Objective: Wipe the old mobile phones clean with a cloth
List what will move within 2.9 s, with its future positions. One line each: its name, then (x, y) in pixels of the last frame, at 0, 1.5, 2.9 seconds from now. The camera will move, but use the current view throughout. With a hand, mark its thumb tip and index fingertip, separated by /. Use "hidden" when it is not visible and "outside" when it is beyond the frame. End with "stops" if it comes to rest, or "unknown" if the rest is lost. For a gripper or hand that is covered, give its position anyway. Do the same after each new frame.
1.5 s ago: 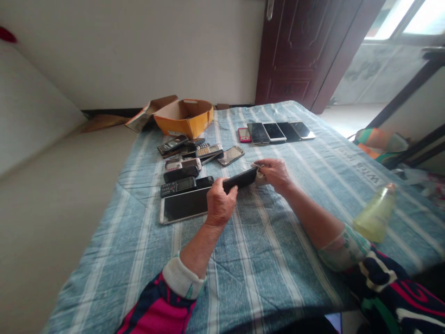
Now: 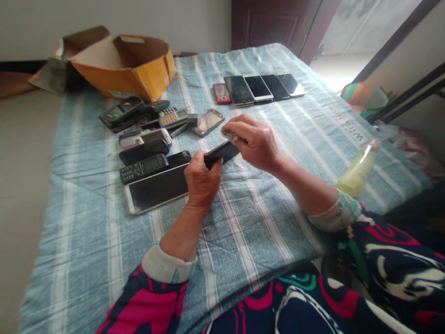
black smartphone: (220, 153) (221, 154) (212, 163)
right hand: (235, 134)/(222, 137) (240, 141)/(232, 147) (221, 152)/(210, 157)

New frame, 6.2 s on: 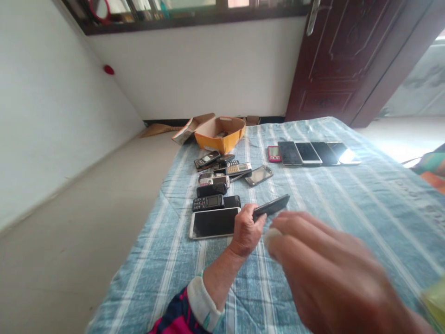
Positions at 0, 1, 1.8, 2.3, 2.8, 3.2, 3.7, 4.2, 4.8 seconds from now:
small white wiping cloth: (272, 239) hidden (290, 204) (289, 207) (288, 207) (286, 207) (284, 203) (283, 205) (285, 200)
right hand: (281, 239)/(269, 257) (270, 213)/(258, 205) (294, 198)/(287, 190) (289, 200)/(282, 191) (290, 201)/(282, 191) (289, 201)/(280, 191) (288, 199)/(280, 189) (287, 202)/(277, 191) (291, 197)/(282, 187)

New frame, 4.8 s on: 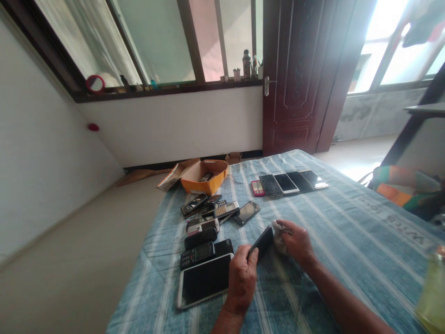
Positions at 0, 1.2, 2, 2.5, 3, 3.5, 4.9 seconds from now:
small white wiping cloth: (279, 237) hidden hidden (270, 235) (273, 240) (265, 247) (270, 230)
left hand: (256, 248)/(259, 256) (269, 267)/(259, 241) (265, 259)/(250, 235) (265, 261)/(252, 235) (264, 261)/(256, 238) (265, 257)/(260, 245) (266, 250)/(261, 244)
right hand: (284, 232)/(274, 223) (262, 250)/(255, 244) (261, 255)/(253, 252) (277, 240)/(265, 238) (285, 247)/(268, 239) (275, 255)/(259, 248) (278, 234)/(264, 229)

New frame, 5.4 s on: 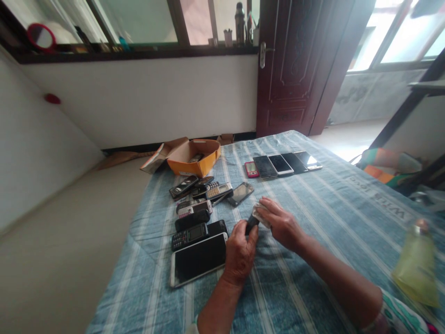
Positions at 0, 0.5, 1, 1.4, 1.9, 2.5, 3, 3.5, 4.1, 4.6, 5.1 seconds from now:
small white wiping cloth: (259, 212) (260, 215) (255, 222) (258, 215) (266, 208) (259, 229) (264, 221) (256, 230) (261, 233) (260, 217) (260, 213)
left hand: (255, 227)/(253, 223) (256, 227)/(253, 222) (256, 228)/(254, 224) (256, 228)/(254, 224) (260, 231)/(254, 224) (263, 235)/(254, 221) (262, 238)/(254, 222) (261, 240)/(253, 221) (264, 238)/(256, 227) (261, 241)/(256, 225) (260, 241)/(255, 224)
right hand: (266, 218)/(252, 212) (267, 215)/(253, 208) (265, 222)/(250, 214) (266, 218)/(252, 211) (273, 210)/(261, 200) (265, 234)/(254, 232) (269, 223)/(260, 224) (259, 233)/(250, 235) (273, 235)/(257, 235) (264, 222)/(260, 223) (262, 216)/(257, 217)

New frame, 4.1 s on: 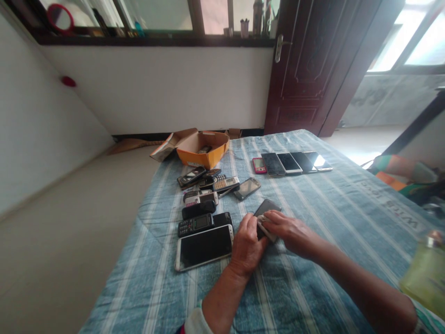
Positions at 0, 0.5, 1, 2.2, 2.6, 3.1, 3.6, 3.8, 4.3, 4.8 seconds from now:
black smartphone: (264, 217) (262, 221) (263, 221) (261, 219) (271, 216) (278, 214) (275, 220) (276, 219) (275, 219) (267, 220)
small white wiping cloth: (266, 227) (265, 212) (265, 208) (266, 205) (275, 196) (285, 195) (268, 206) (272, 205) (270, 206) (264, 212)
left hand: (268, 233)/(261, 221) (264, 235)/(261, 220) (264, 236)/(260, 218) (262, 232)/(252, 205) (265, 230)/(261, 204) (268, 229)/(268, 205) (271, 228)/(270, 204) (273, 229)/(272, 205) (272, 229)/(267, 203) (269, 230)/(259, 216)
right hand: (277, 231)/(261, 229) (269, 217)/(264, 218) (267, 212)/(262, 212) (272, 206)/(263, 202) (276, 198)/(269, 200) (283, 198)/(279, 200) (273, 206)/(266, 208) (278, 205)/(273, 208) (279, 207)/(273, 213) (275, 213)/(269, 218)

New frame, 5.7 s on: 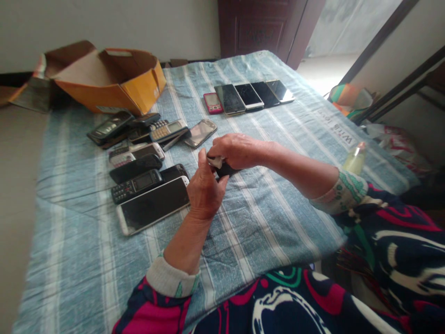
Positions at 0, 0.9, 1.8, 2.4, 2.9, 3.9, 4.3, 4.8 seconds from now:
black smartphone: (223, 168) (212, 160) (214, 165) (214, 172) (215, 174) (226, 160) (224, 157) (218, 170)
small white wiping cloth: (216, 161) (218, 135) (198, 148) (194, 158) (194, 162) (223, 139) (230, 137) (216, 161)
left hand: (224, 177)/(202, 148) (215, 166)/(209, 170) (212, 168)/(212, 176) (210, 167)/(212, 176) (210, 169)/(212, 176) (222, 177)/(221, 178) (218, 170)/(218, 171) (217, 169)/(216, 172)
right hand: (224, 160)/(219, 165) (213, 149)/(211, 131) (202, 152)/(197, 156) (198, 161)/(193, 164) (202, 160)/(198, 169) (229, 137)/(217, 144) (232, 136)/(221, 139) (222, 159)/(214, 167)

